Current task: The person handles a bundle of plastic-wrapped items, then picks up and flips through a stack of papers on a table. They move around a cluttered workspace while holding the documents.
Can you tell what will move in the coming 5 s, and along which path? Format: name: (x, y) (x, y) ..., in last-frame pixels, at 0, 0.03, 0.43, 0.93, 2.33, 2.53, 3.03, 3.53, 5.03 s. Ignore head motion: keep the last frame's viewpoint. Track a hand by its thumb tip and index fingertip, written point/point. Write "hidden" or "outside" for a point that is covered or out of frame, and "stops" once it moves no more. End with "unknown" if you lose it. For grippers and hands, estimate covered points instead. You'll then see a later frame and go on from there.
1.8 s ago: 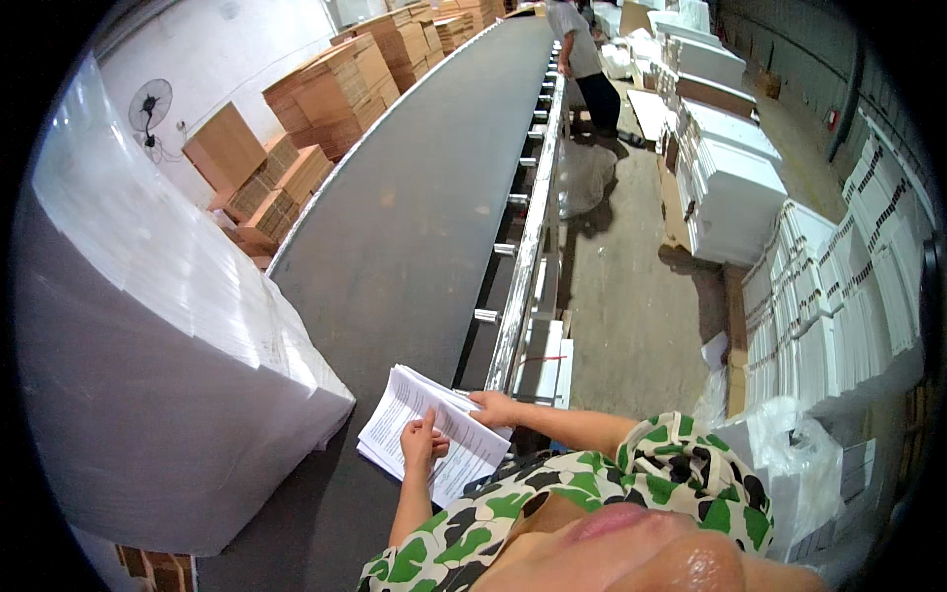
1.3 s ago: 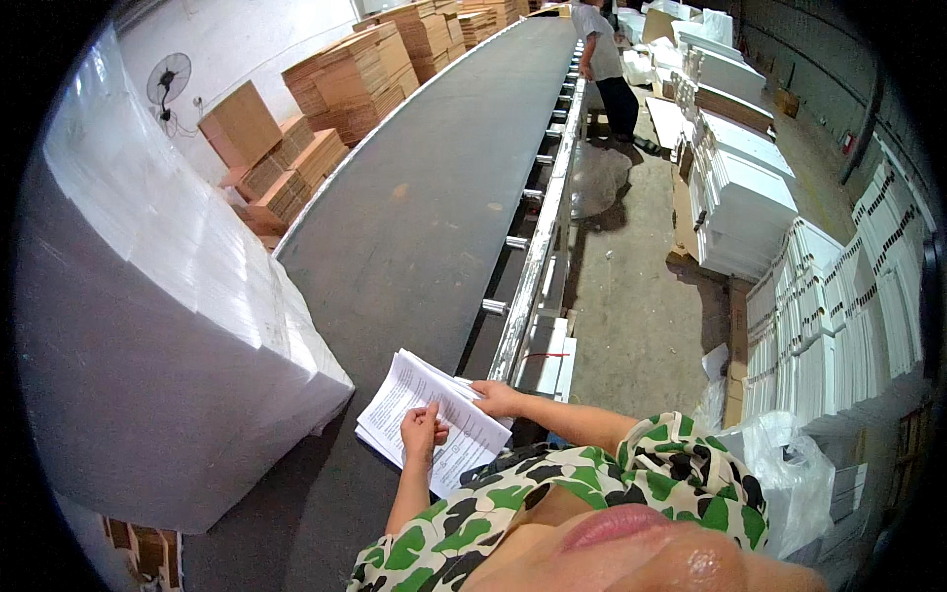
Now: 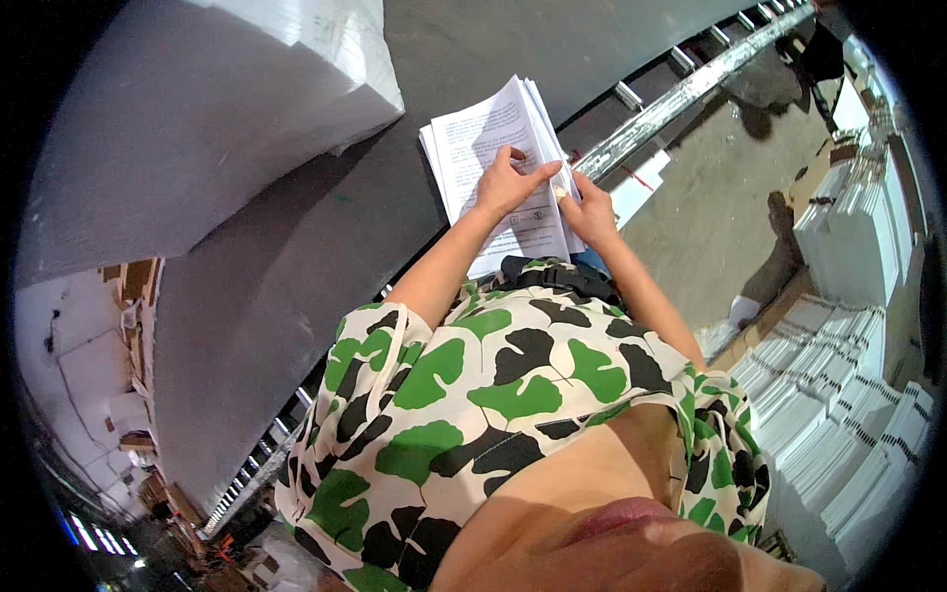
stack of printed white papers: (500, 175) (503, 174) (498, 176) (493, 175) (481, 174) (479, 175) (473, 176) (466, 178) (456, 179)
left hand: (553, 169)/(520, 161) (554, 170)/(523, 163) (529, 173)/(509, 133) (544, 163)/(504, 145) (519, 157)/(493, 151) (518, 156)/(490, 151) (493, 165)/(478, 133) (508, 155)/(489, 157) (482, 163)/(471, 143)
right hand: (562, 190)/(566, 170) (563, 191)/(567, 171) (558, 188)/(565, 173) (559, 180)/(559, 172) (545, 175)/(546, 168) (541, 174)/(545, 167) (529, 181)/(542, 165) (519, 184)/(534, 163) (506, 191)/(530, 156)

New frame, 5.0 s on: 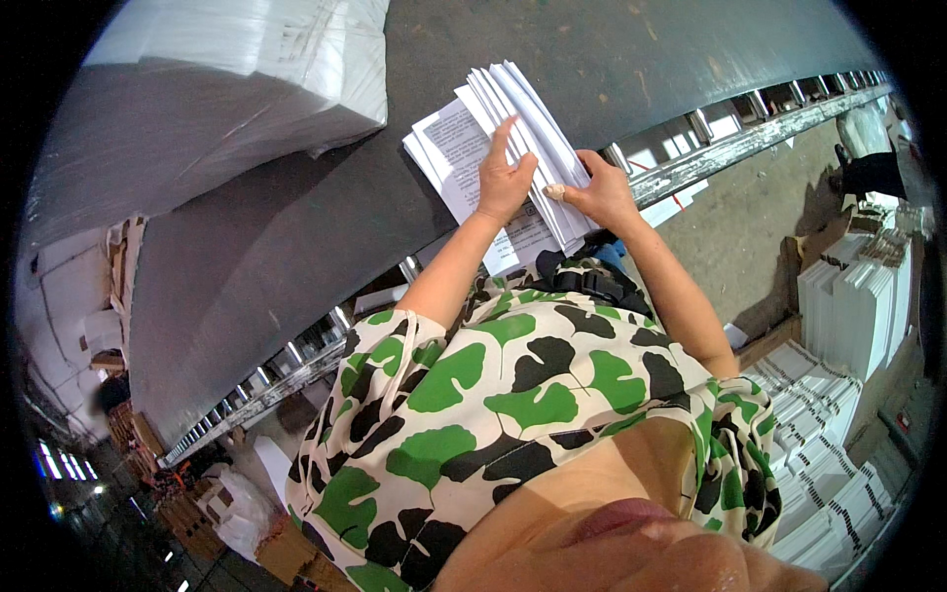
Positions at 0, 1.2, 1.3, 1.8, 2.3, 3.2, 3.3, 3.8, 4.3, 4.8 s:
stack of printed white papers: (497, 164) (489, 165) (486, 165) (480, 166) (473, 167) (471, 165) (476, 168) (475, 179) (472, 182) (463, 183)
left hand: (530, 155)/(522, 130) (526, 143)/(511, 147) (523, 145)/(508, 143) (515, 143)/(499, 129) (512, 132)/(501, 141) (500, 134)/(486, 131) (505, 134)/(499, 128) (532, 170)/(505, 172) (516, 170)/(497, 171) (512, 176)/(496, 172)
right hand: (549, 191)/(579, 156) (559, 161)/(564, 152) (554, 163)/(563, 149) (538, 174)/(558, 148) (544, 161)/(549, 148) (539, 142)/(543, 140) (546, 143)/(549, 143) (531, 202)/(533, 201) (537, 195)/(530, 201) (521, 204)/(525, 203)

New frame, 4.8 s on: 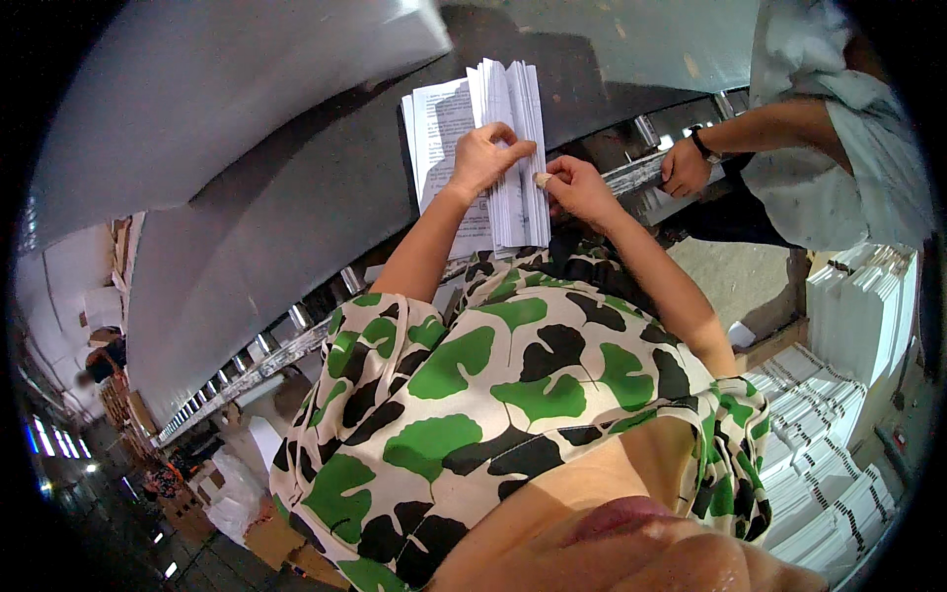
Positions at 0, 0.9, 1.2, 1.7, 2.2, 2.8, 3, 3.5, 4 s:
stack of printed white papers: (479, 155) (486, 161) (490, 158) (468, 160) (464, 165) (450, 169) (449, 169) (443, 173) (436, 177)
left hand: (530, 149)/(513, 146) (528, 154)/(518, 126) (543, 158)/(545, 147) (513, 164)/(486, 153) (496, 169)/(482, 156) (490, 168)/(474, 158) (487, 170)/(470, 159) (477, 171)/(473, 156) (462, 176)/(456, 159)
right hand: (538, 179)/(542, 179) (552, 181)/(547, 181) (555, 185)/(549, 183) (529, 180)/(525, 175) (531, 186)/(527, 181) (507, 190)/(517, 181) (506, 190)/(518, 180) (500, 190)/(512, 182) (503, 163)/(501, 183)

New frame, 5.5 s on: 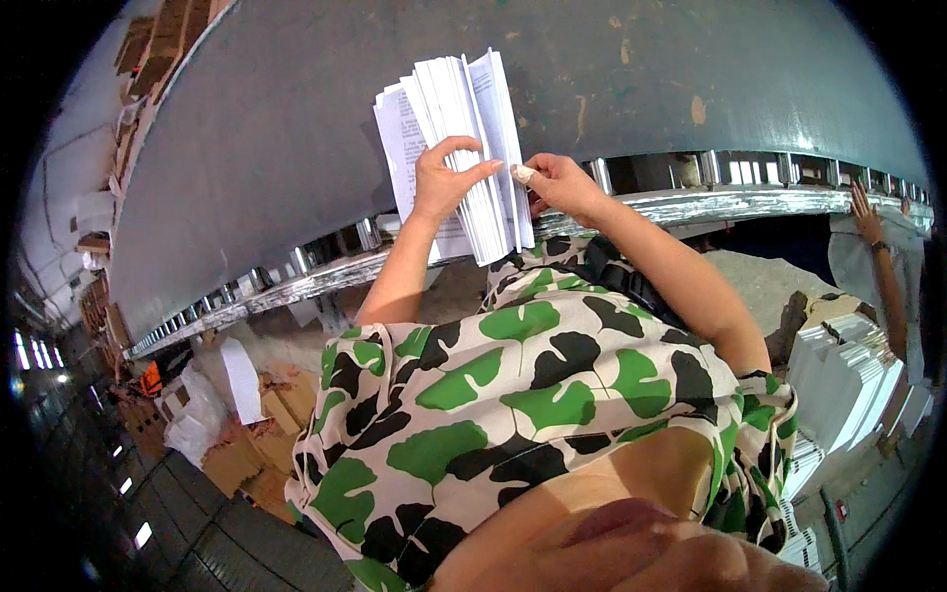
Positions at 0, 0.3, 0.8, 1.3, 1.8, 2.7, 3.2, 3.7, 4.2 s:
stack of printed white papers: (454, 155) (448, 157) (439, 161) (434, 163) (426, 169) (541, 138) (555, 80) (740, 321) (708, 408)
left hand: (494, 165)/(478, 152) (489, 165)/(474, 153) (471, 171)/(459, 157) (458, 172)/(449, 159) (459, 180)/(448, 164) (542, 121)/(539, 103) (494, 102)/(482, 98) (754, 249)/(744, 267) (704, 363)/(726, 330)
right hand: (516, 170)/(519, 181) (498, 189)/(513, 184) (503, 179)/(500, 186) (499, 178)/(495, 186) (481, 204)/(489, 197) (567, 160)/(570, 144) (640, 223)/(636, 178) (705, 384)/(724, 367) (643, 454)/(678, 438)

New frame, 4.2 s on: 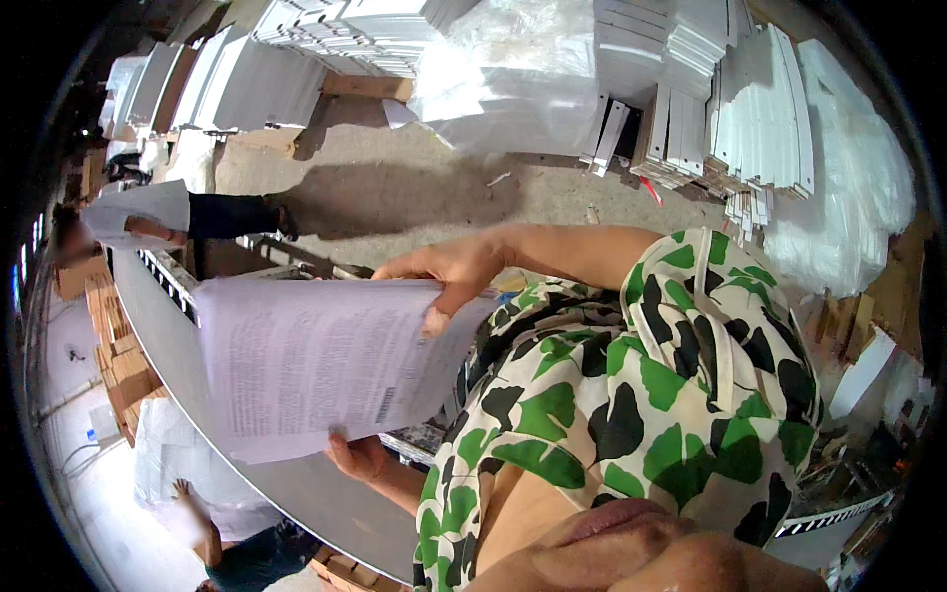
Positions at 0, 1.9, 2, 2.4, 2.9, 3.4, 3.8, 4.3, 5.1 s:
stack of printed white papers: (329, 363) (512, 292) (516, 289) (508, 280) (505, 226) (450, 253) (425, 250) (439, 281) (476, 415)
left hand: (335, 434)/(322, 402) (505, 340)/(514, 335) (505, 338)/(514, 333) (497, 348)/(502, 343) (454, 450)/(436, 454) (491, 470)/(476, 479) (585, 445)/(584, 455) (605, 375)/(609, 377) (511, 490)/(492, 465)
right hand: (431, 335)/(378, 305) (547, 274)/(537, 275) (546, 273)/(536, 276) (525, 268)/(513, 269) (518, 227)/(517, 220) (465, 244)/(467, 243) (423, 245)/(426, 246) (429, 275)/(428, 281) (449, 418)/(453, 417)

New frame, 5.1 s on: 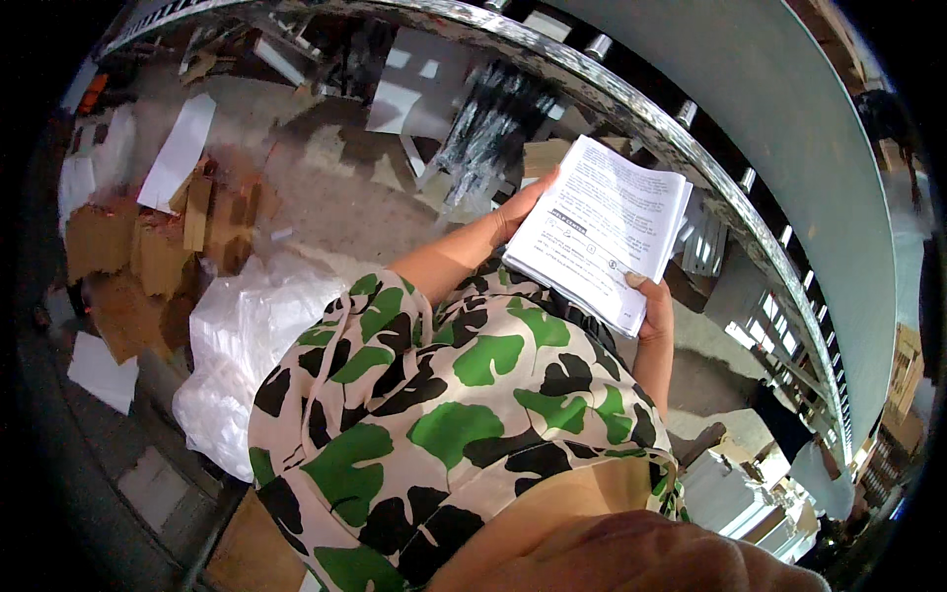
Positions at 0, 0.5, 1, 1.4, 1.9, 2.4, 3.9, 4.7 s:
stack of printed white papers: (601, 232) (525, 196) (388, 181) (415, 103) (431, 90) (453, 99) hidden hidden
left hand: (564, 177)/(587, 198) (500, 216)/(510, 202) (386, 185)/(385, 178) (402, 106)/(403, 96) (396, 119)/(392, 119) (402, 151)/(399, 147) (593, 310)/(596, 308) (609, 422)/(607, 421)
right hand: (629, 282)/(625, 257) (583, 247)/(584, 239) (552, 358)/(557, 358) (530, 339)/(527, 342) (502, 288)/(509, 282) (483, 290)/(492, 289) (429, 350)/(427, 350) (442, 322)/(438, 320)

